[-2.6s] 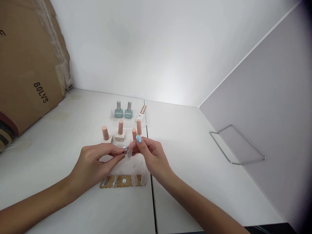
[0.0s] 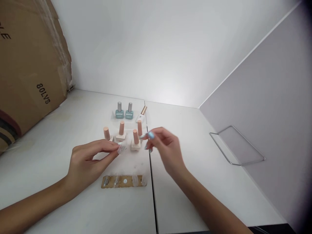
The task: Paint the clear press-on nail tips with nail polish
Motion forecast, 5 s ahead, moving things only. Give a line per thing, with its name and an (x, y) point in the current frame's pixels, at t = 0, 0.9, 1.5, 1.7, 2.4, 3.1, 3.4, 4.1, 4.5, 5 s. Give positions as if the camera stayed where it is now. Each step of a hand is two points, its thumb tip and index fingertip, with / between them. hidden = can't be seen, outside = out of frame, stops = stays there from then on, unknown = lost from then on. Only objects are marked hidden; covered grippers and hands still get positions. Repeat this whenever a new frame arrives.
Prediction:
clear press-on nail tip on small holder: (122, 149) (125, 150) (127, 150) (128, 149) (127, 151) (129, 151) stops
peach nail polish brush cap: (136, 136) (135, 136) (143, 134) (145, 132) (152, 132) (145, 137) (153, 132) (152, 134) (148, 136) (149, 136)
left hand: (117, 148)/(117, 152) (122, 151)/(124, 150) (127, 151)/(126, 150) (128, 151)/(127, 146) (126, 151)/(128, 149) stops
right hand: (145, 134)/(146, 137) (138, 137)/(137, 131) (141, 132)/(144, 134) (143, 130)/(147, 133) (152, 129)/(150, 132) (146, 135)/(145, 126) (153, 130)/(152, 121) (152, 132)/(154, 121) (149, 136)/(150, 124) (149, 135)/(151, 124)

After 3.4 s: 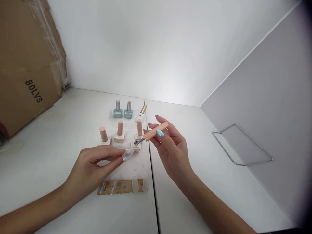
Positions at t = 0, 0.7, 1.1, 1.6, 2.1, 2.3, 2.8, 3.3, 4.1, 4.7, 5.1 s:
peach nail polish brush cap: (156, 131) (155, 133) (150, 137) (151, 137) (150, 138) (157, 133) (150, 135) (149, 136) (157, 133) (148, 143) (154, 141)
right hand: (155, 129)/(154, 119) (155, 132)/(156, 119) (151, 136)/(152, 122) (151, 135)/(153, 122) (150, 138)/(152, 124) (159, 131)/(160, 121) (149, 136)/(151, 129) (148, 137)/(150, 131) (158, 130)/(160, 120) (150, 142)/(154, 125) (156, 143)/(160, 125)

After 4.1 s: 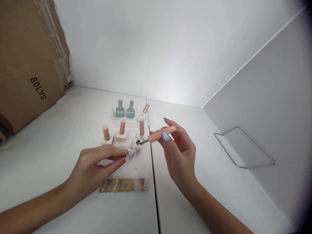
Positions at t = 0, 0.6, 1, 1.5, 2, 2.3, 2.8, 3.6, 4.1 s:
clear press-on nail tip on small holder: (131, 155) (132, 154) (132, 153) (132, 154) (132, 154) (132, 154) (135, 155) (138, 158) (138, 158)
peach nail polish brush cap: (161, 134) (153, 144) (159, 143) (157, 145) (160, 143) (161, 137) (161, 138) (157, 149) (157, 147)
left hand: (124, 155)/(130, 154) (126, 155)/(133, 154) (127, 156)/(133, 154) (127, 156)/(132, 154) (130, 155)/(133, 154) (130, 156)/(132, 155) (128, 154)/(135, 155) (130, 155)/(139, 157) (131, 156)/(139, 157)
right hand: (162, 131)/(165, 121) (155, 144)/(159, 126) (160, 144)/(166, 127) (160, 145)/(164, 128) (162, 144)/(167, 130) (163, 139)/(168, 125) (162, 142)/(167, 126) (159, 151)/(162, 133) (158, 150)/(162, 132)

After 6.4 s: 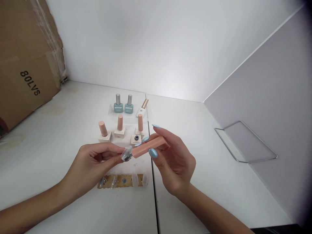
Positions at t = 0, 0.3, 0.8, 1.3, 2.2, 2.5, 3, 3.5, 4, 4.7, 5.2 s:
clear press-on nail tip on small holder: (127, 153) (125, 154) (125, 154) (126, 154) (126, 154) (127, 155) (127, 154) (128, 154) (130, 156) (131, 158) (132, 158)
peach nail polish brush cap: (148, 147) (156, 138) (154, 144) (152, 147) (156, 141) (152, 143) (151, 145) (151, 145) (150, 147) (157, 140) (158, 140)
left hand: (127, 154)/(129, 155) (124, 156)/(126, 156) (125, 157)/(127, 157) (124, 155)/(127, 156) (126, 155)/(128, 155) (128, 156)/(130, 158) (128, 156)/(130, 157) (127, 155)/(129, 156) (125, 154)/(129, 158) (121, 156)/(129, 162) (122, 156)/(129, 160)
right hand: (153, 149)/(157, 128) (157, 143)/(163, 123) (155, 146)/(161, 127) (155, 149)/(160, 129) (158, 145)/(165, 126) (155, 146)/(159, 128) (154, 148)/(158, 129) (154, 148)/(157, 129) (155, 150)/(158, 130) (161, 145)/(164, 127) (160, 146)/(165, 127)

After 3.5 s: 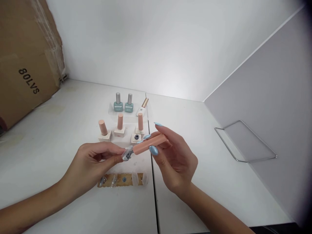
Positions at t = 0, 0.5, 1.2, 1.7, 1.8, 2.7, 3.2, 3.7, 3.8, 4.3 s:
clear press-on nail tip on small holder: (127, 153) (129, 155) stops
peach nail polish brush cap: (150, 144) (149, 146) (156, 139) (157, 139) (158, 143) (156, 142) (155, 140) (150, 145) (154, 139) (153, 141)
right hand: (153, 147)/(156, 127) (154, 149)/(157, 129) (160, 144)/(164, 125) (159, 145)/(164, 126) (158, 147)/(162, 126) (158, 146)/(159, 127) (157, 145)/(160, 126) (153, 149)/(152, 129) (156, 145)/(158, 125) (156, 146)/(159, 126)

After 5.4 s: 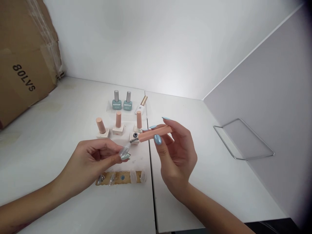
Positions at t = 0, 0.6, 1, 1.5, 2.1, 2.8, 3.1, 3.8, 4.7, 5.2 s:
clear press-on nail tip on small holder: (124, 151) (123, 152) (124, 152) (126, 153) (126, 153) (127, 153) (129, 154) stops
peach nail polish brush cap: (155, 134) (158, 133) (153, 138) (151, 145) (151, 143) (158, 135) (150, 144) (157, 134) (149, 140) (149, 142)
right hand: (158, 139)/(165, 123) (160, 139)/(168, 124) (156, 143)/(163, 126) (155, 151)/(161, 131) (157, 148)/(164, 129) (160, 142)/(168, 125) (154, 148)/(159, 128) (160, 141)/(167, 123) (151, 145)/(155, 128) (151, 145)/(153, 129)

